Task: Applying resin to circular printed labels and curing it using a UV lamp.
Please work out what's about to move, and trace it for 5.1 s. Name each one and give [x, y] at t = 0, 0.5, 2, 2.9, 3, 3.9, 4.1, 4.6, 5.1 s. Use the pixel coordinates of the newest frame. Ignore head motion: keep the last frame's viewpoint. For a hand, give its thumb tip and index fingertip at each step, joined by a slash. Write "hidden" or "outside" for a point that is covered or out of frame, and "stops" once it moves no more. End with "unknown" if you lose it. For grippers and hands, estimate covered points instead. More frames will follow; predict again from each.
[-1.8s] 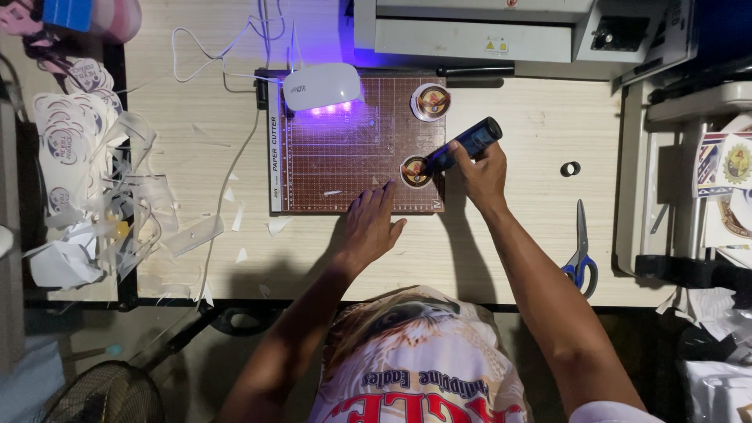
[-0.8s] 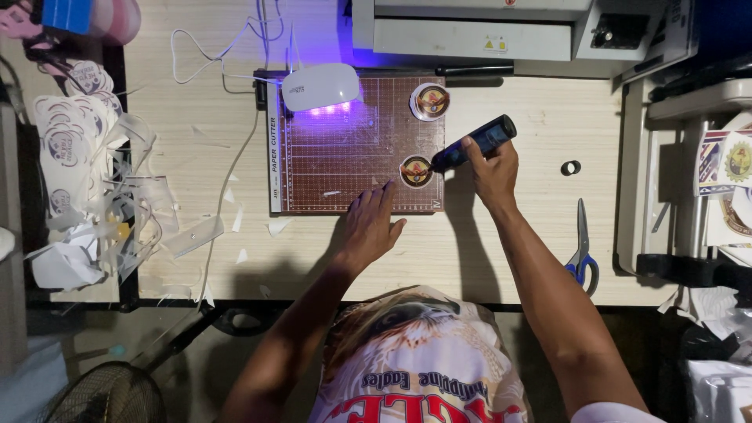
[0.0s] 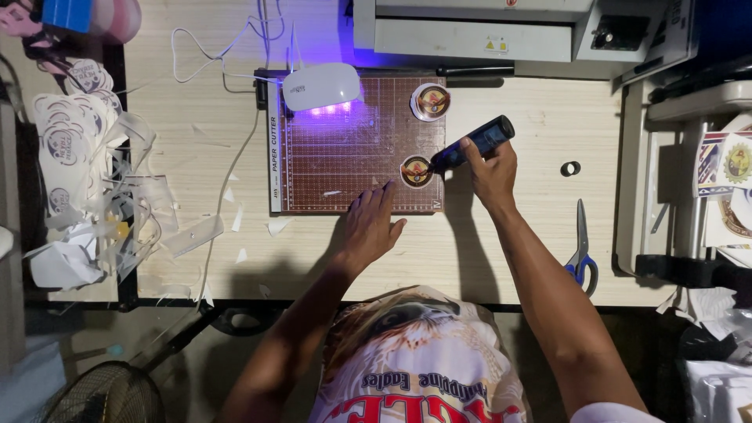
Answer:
dark resin bottle: [474, 145] [475, 144] [468, 152] [450, 146] [448, 147] [447, 143] stops
right hand: [464, 140]/[473, 145] [465, 140]/[474, 146] [459, 150]/[467, 155] [440, 146]/[450, 150] [437, 146]/[448, 150] [435, 143]/[445, 147] stops

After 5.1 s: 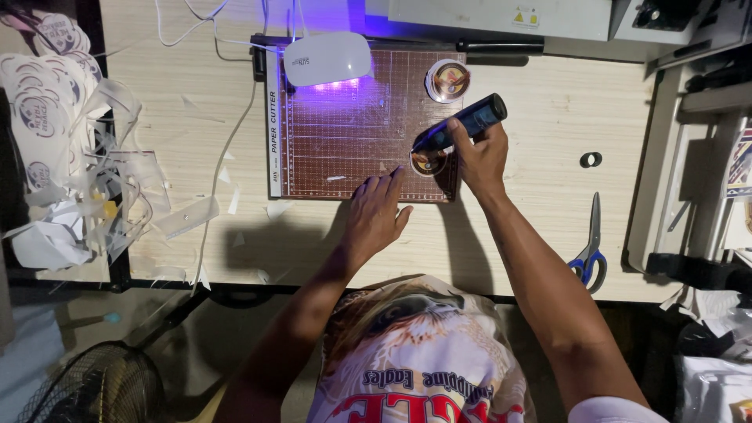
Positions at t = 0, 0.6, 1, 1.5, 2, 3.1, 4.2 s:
dark resin bottle: [463, 123] [463, 123] [464, 125] [468, 137] [481, 140] [499, 129] [499, 136]
left hand: [410, 208]/[400, 167] [410, 208]/[400, 167] [409, 209]/[400, 168] [410, 208]/[401, 166] [411, 208]/[402, 167] [410, 209]/[401, 168] [391, 208]/[397, 197]
right hand: [451, 122]/[462, 125] [452, 122]/[461, 127] [452, 123]/[461, 126] [456, 136]/[467, 140] [466, 140]/[476, 145] [493, 122]/[497, 130] [492, 131]/[495, 138]

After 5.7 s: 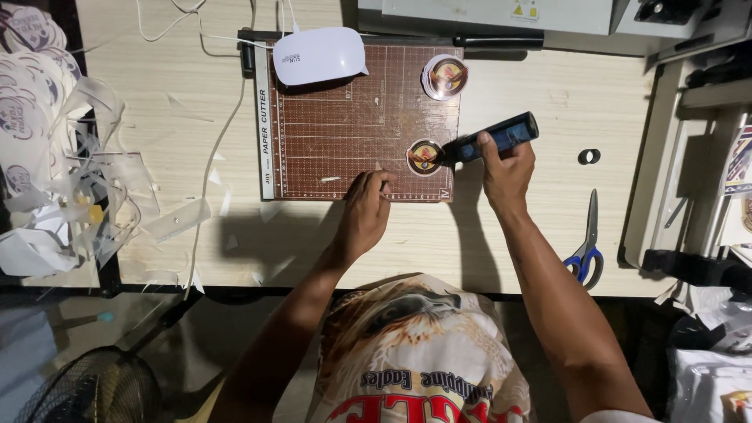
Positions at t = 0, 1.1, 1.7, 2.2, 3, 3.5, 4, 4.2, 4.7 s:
dark resin bottle: [491, 139] [494, 131] [475, 122] [479, 125] [489, 143] [486, 150] [478, 165] [492, 162] [492, 151]
small black nozzle cap: [383, 184] [379, 185] [380, 188] [378, 187] [406, 161] [435, 159] [482, 162] [497, 164] [503, 154]
left hand: [381, 195]/[390, 178] [379, 192]/[388, 174] [387, 190]/[387, 175] [388, 189]/[385, 177] [412, 166]/[408, 155] [437, 166]/[431, 153] [476, 181]/[473, 160] [491, 203]/[489, 170] [471, 224]/[473, 203]
right hand: [482, 134]/[487, 139] [491, 123]/[494, 135] [467, 115]/[472, 123] [476, 116]/[473, 131] [502, 130]/[485, 145] [499, 137]/[474, 146] [493, 151]/[474, 159] [507, 149]/[490, 155] [509, 139]/[489, 138]

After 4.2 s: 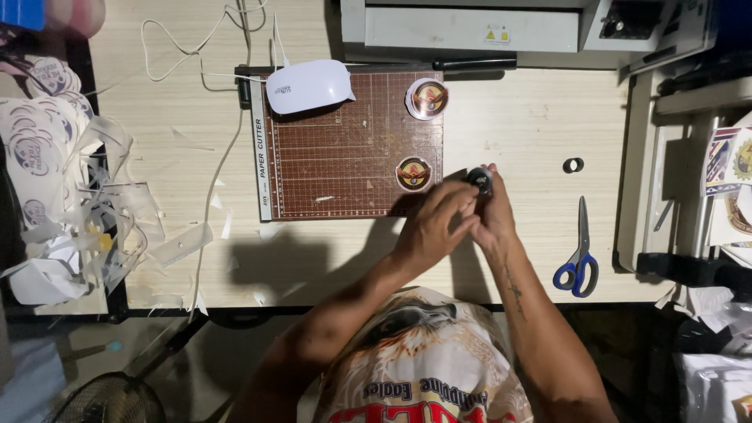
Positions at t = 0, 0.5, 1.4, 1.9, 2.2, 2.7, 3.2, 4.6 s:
dark resin bottle: [478, 180] [479, 169] [482, 159] stops
round printed eagle label: [412, 174] [412, 174] [412, 174] [412, 174] [412, 174] [411, 173] [409, 172] [343, 150]
small black nozzle cap: [483, 181] [490, 171] [501, 158] stops
left hand: [476, 220]/[471, 188] [459, 240]/[459, 220] [392, 212]/[391, 205] [383, 198]/[380, 188] [388, 187]/[384, 171] [390, 186]/[389, 170] [390, 186]/[388, 170] [334, 166]/[337, 152]
right hand: [493, 166]/[477, 173] [495, 156]/[476, 156] [515, 148]/[474, 161] [472, 193]/[464, 192] [450, 189]/[447, 172] [447, 185]/[444, 159] [445, 180]/[443, 156] [382, 151]/[375, 128]

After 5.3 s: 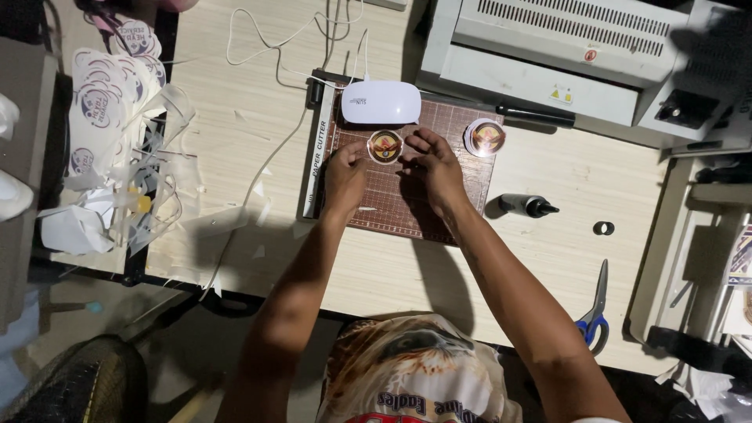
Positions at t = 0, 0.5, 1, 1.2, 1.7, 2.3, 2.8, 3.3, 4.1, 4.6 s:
left hand: [364, 159]/[361, 143] [367, 163]/[365, 146] [368, 164]/[365, 146] [367, 165]/[365, 147] [366, 162]/[366, 144] [367, 167]/[361, 149] [376, 172]/[370, 152] [371, 171]/[364, 150] [364, 183]/[363, 160] [361, 185]/[364, 160]
right hand: [419, 157]/[418, 132] [417, 160]/[418, 134] [422, 158]/[423, 130] [420, 158]/[421, 129] [418, 156]/[418, 128] [421, 164]/[421, 138] [409, 170]/[412, 140] [412, 171]/[413, 143] [417, 171]/[413, 148] [409, 170]/[404, 166]

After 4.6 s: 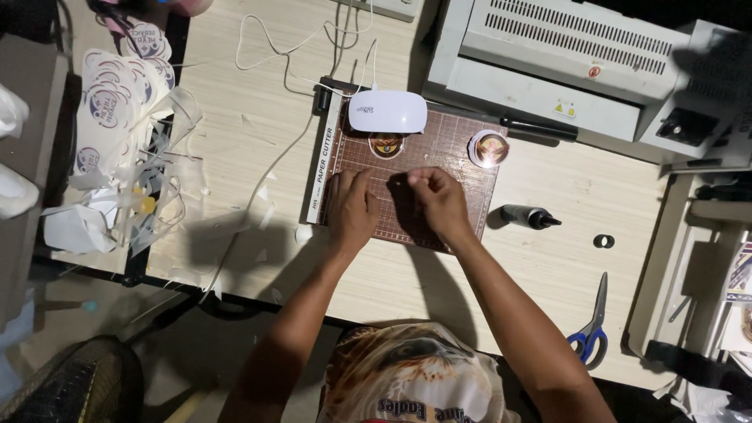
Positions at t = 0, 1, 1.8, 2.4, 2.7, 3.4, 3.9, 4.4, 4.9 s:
white UV lamp: [388, 112] [388, 112] [388, 112] [388, 112] [388, 112] [388, 119] [388, 124] [389, 135] [388, 138]
left hand: [367, 193]/[371, 169] [368, 189]/[365, 156] [369, 180]/[367, 154] [351, 164]/[341, 140] [349, 149]/[338, 118] [351, 141]/[352, 104] [351, 148]/[353, 105] [352, 160]/[348, 121] [352, 162]/[348, 124]
right hand: [415, 180]/[411, 175] [399, 195]/[400, 166] [422, 172]/[419, 149] [437, 152]/[449, 122] [421, 147]/[445, 89] [419, 143]/[434, 86] [420, 147]/[433, 89] [421, 157]/[431, 99] [414, 165]/[428, 102]

